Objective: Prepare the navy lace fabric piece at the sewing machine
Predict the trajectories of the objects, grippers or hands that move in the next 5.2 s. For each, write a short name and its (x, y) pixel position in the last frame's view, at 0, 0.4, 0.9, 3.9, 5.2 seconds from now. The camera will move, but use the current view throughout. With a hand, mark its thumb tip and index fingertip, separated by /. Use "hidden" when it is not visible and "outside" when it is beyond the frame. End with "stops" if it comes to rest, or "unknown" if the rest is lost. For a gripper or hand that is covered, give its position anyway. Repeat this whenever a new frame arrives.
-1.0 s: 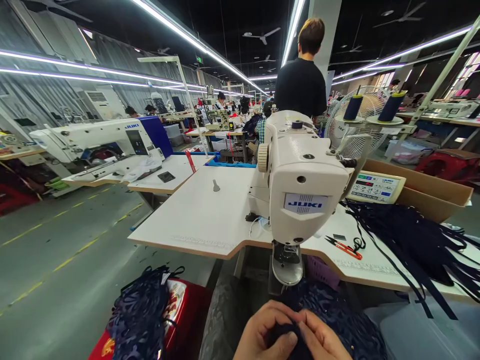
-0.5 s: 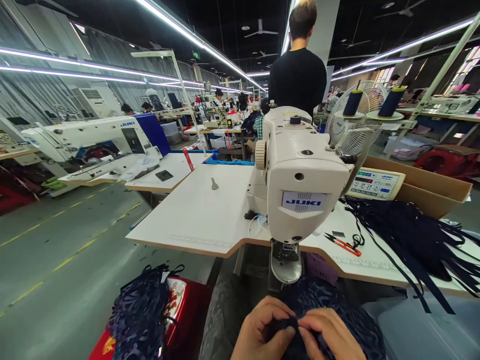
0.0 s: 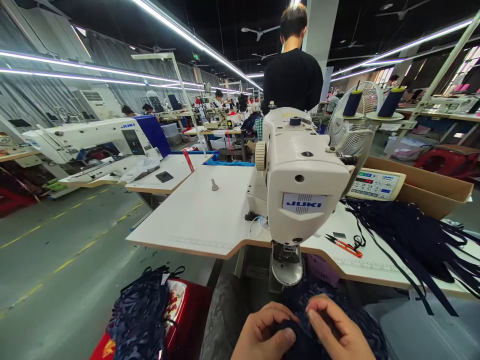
orange-handled thread snips: (345, 246) (342, 246) (341, 325) (317, 352) (349, 250)
left hand: (296, 334)/(298, 333) (292, 333)/(293, 333) (295, 332)/(297, 332) (290, 342)/(289, 344) (281, 314)/(290, 326)
right hand: (314, 299)/(310, 302) (341, 246)/(339, 243) (330, 328)/(330, 319) (297, 331)/(295, 333) (342, 244)/(350, 237)

